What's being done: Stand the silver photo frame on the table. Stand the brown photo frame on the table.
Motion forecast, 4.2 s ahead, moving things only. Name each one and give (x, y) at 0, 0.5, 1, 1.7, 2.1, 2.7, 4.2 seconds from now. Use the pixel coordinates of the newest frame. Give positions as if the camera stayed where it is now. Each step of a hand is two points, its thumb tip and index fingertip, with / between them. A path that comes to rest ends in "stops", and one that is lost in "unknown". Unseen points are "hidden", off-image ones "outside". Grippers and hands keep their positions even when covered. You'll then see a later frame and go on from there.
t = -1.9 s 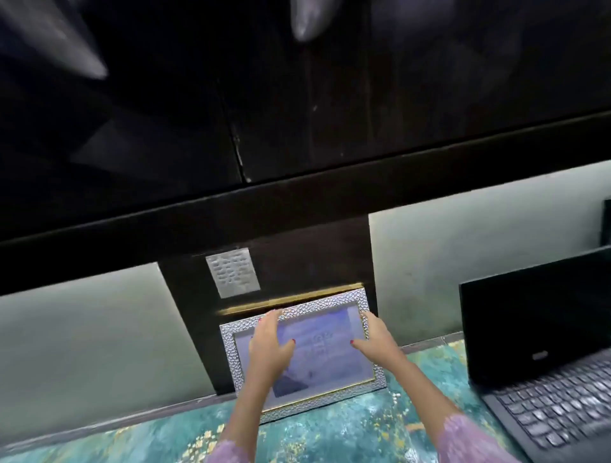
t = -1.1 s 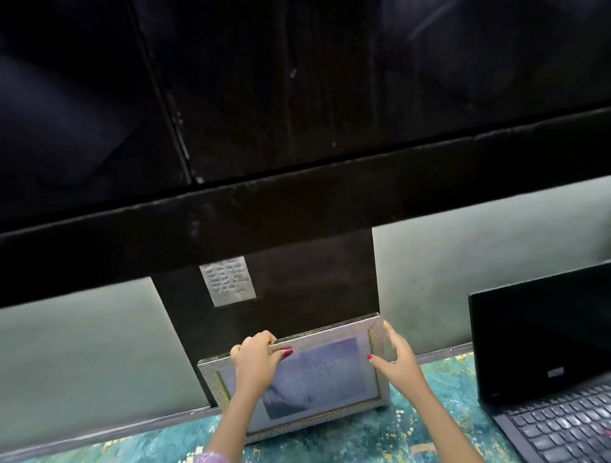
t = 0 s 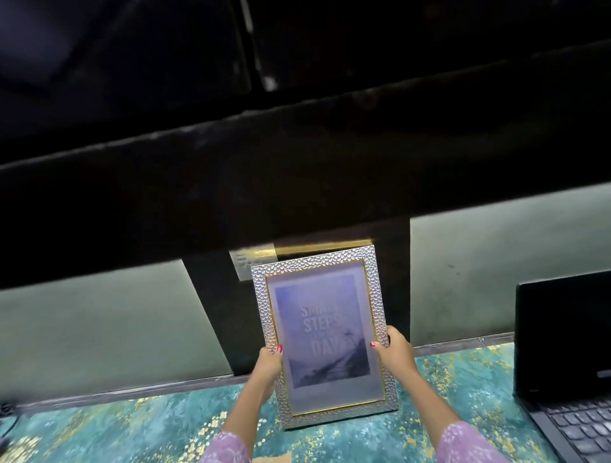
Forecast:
silver photo frame: (325, 335) (316, 325) stops
brown 'Success' photo frame: hidden hidden outside outside outside (421, 374) (436, 329)
left hand: (282, 354)/(288, 353) (279, 345)/(276, 338) (292, 446)/(281, 429) outside (265, 442)/outside (354, 401)/(355, 393) (406, 301)/(376, 308)
right hand: (372, 343)/(376, 336) (364, 339)/(370, 328) (353, 442)/(350, 423) outside outside (467, 391)/(474, 366) (465, 293)/(467, 263)

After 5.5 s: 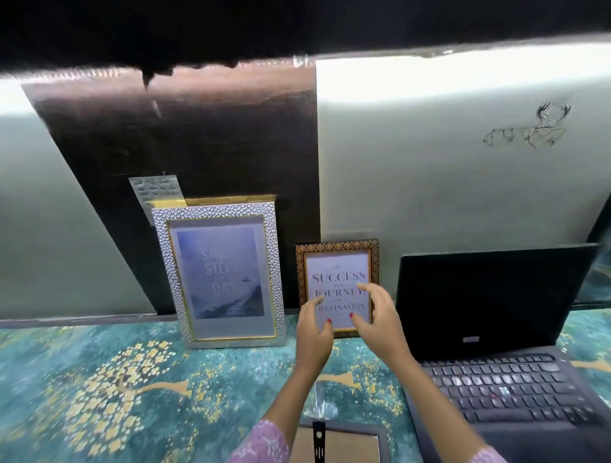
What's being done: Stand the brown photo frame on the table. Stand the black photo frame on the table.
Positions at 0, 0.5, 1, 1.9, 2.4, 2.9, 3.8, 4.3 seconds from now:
black 'Great Things' photo frame: (336, 447) (336, 447) outside (298, 402) (285, 410) (286, 419) (277, 419) (277, 419)
left hand: (327, 320)/(323, 297) (313, 413)/(310, 394) outside/(283, 436) (241, 376)/(244, 373) (226, 382)/(237, 391) (222, 396)/(237, 405) (334, 448)/(340, 420) outside
right hand: (351, 312)/(355, 285) outside/(345, 416) outside/(335, 444) (345, 383)/(347, 373) (318, 413)/(322, 401) (325, 414)/(330, 402) (425, 456)/(434, 439) outside

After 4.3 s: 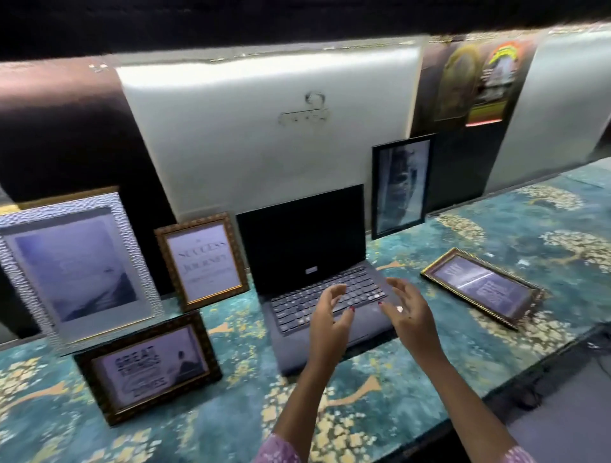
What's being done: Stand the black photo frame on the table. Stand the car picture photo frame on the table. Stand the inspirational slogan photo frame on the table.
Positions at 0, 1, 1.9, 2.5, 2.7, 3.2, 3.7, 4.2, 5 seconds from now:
car picture photo frame: (401, 186) (401, 186) (402, 184) (447, 147) (434, 166) (422, 206) (418, 200) stops
left hand: (353, 309)/(352, 292) (414, 196)/(420, 182) (409, 159)/(400, 139) (434, 128)/(427, 142) (407, 163)/(412, 166) (407, 205)/(376, 208) (405, 194)/(376, 191) (433, 210)/(411, 199) (444, 280)/(446, 284)
right hand: (379, 303)/(381, 280) (445, 201)/(447, 186) (450, 172)/(450, 163) (463, 179)/(472, 176) (474, 176)/(489, 179) (462, 194)/(463, 193) (448, 195)/(448, 182) (459, 213)/(453, 203) (488, 265)/(507, 262)

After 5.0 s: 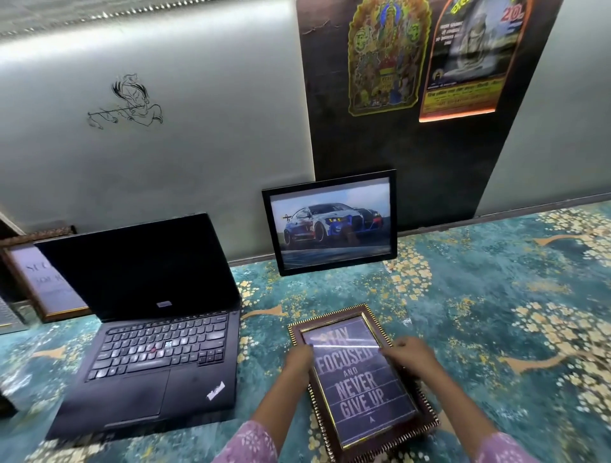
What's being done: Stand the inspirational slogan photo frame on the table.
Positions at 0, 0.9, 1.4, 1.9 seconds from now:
'Stay Focused' slogan photo frame: (359, 380) (353, 300) (350, 295) (356, 295)
left hand: (314, 354)/(320, 358) (313, 312)/(332, 306) (312, 289)/(334, 294) (313, 276)/(338, 283)
right hand: (378, 350)/(397, 358) (381, 309)/(370, 289) (369, 294)/(370, 282) (383, 295)/(377, 278)

